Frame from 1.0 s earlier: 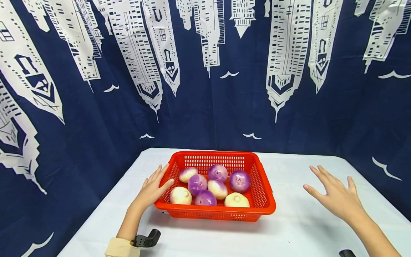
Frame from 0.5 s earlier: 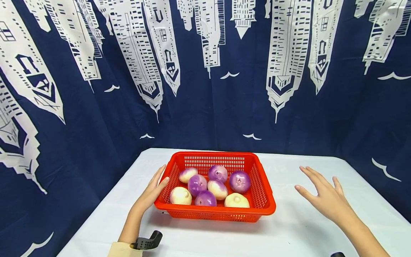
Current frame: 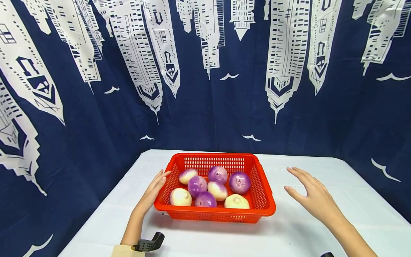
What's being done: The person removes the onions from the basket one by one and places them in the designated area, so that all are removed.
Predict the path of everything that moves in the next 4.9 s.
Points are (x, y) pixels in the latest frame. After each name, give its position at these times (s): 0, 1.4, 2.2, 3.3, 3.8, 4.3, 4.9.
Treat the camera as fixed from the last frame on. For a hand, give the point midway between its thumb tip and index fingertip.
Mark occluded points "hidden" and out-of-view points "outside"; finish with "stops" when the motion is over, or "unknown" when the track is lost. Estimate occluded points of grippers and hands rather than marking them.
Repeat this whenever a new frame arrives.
left hand: (173, 175) (172, 187) stops
right hand: (291, 177) (248, 182) (240, 188) (238, 191) (237, 196) (237, 202) (237, 198)

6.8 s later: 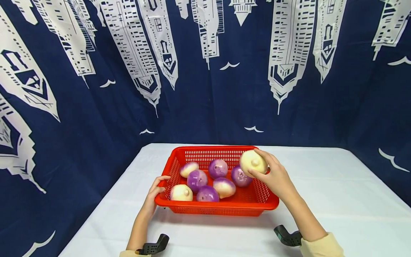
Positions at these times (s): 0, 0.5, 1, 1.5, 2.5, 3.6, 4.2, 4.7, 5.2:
cream-white onion: (254, 163) (271, 156) (290, 157) (293, 161) (291, 177) stops
right hand: (256, 160) (277, 152) (296, 153) (300, 157) (298, 174) (299, 172) (296, 160) (284, 156) (267, 160)

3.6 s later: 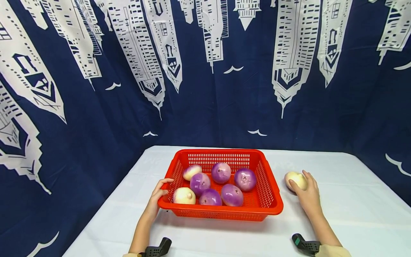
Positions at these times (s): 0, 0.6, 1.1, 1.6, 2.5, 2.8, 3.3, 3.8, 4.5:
right hand: (303, 176) (300, 164) (288, 160) (270, 164) (244, 181) (237, 185) (236, 195) (237, 202) (235, 193)

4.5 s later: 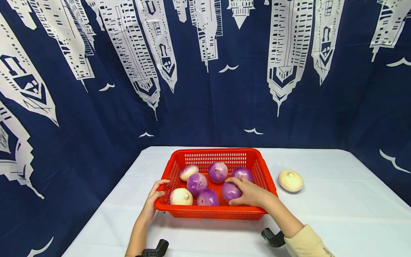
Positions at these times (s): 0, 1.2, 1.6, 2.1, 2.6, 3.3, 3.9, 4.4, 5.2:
purple and white onion: (232, 192) (242, 171) (254, 163) (273, 159) (298, 159) (315, 167) (313, 179) (315, 183) (316, 187)
right hand: (232, 193) (243, 169) (256, 162) (277, 158) (302, 156) (319, 163) (319, 175) stops

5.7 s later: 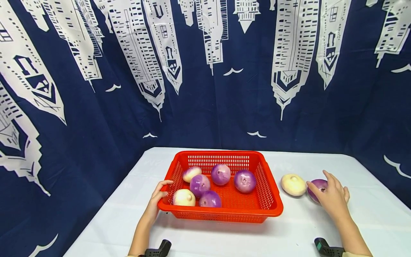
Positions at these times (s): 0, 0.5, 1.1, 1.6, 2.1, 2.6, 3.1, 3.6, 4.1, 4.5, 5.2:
right hand: (322, 176) (310, 170) (296, 168) (280, 173) (267, 179) (260, 184) (253, 189) (245, 189) (227, 188) (214, 192) (209, 201)

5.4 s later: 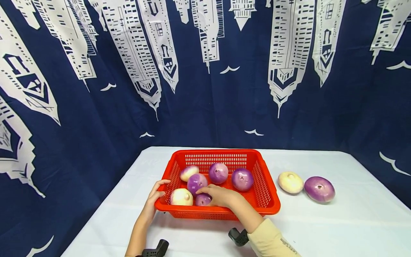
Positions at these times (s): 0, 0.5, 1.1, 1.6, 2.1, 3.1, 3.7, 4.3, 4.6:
purple onion: (205, 201) (205, 200) (207, 196) (206, 189) (213, 183) (244, 170) (267, 169) (296, 173) (302, 179)
right hand: (207, 200) (209, 201) (206, 196) (205, 188) (211, 185) (245, 170) (268, 169) (298, 170) (303, 175)

